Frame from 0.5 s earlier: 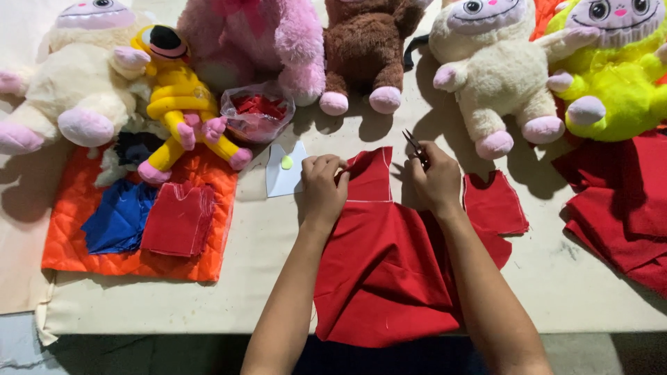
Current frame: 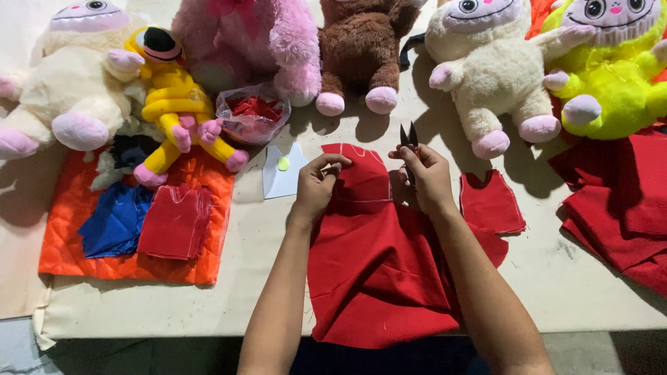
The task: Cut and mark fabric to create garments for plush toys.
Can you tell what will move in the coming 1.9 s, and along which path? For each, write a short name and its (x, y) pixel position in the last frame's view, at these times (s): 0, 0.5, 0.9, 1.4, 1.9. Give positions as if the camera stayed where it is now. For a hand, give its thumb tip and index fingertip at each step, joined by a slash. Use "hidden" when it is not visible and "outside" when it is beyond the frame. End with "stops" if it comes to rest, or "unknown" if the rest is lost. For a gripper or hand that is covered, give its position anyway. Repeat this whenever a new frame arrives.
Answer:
black thread snips: (410, 148) (397, 154) (395, 156) stops
left hand: (338, 165)/(348, 159) (358, 170)/(350, 147) (356, 176)/(351, 169) (349, 165)/(348, 160) (374, 174)/(362, 170)
right hand: (403, 148)/(400, 148) (382, 164)/(389, 148) (380, 164)/(388, 161) (395, 147)/(382, 168) (383, 156)/(383, 171)

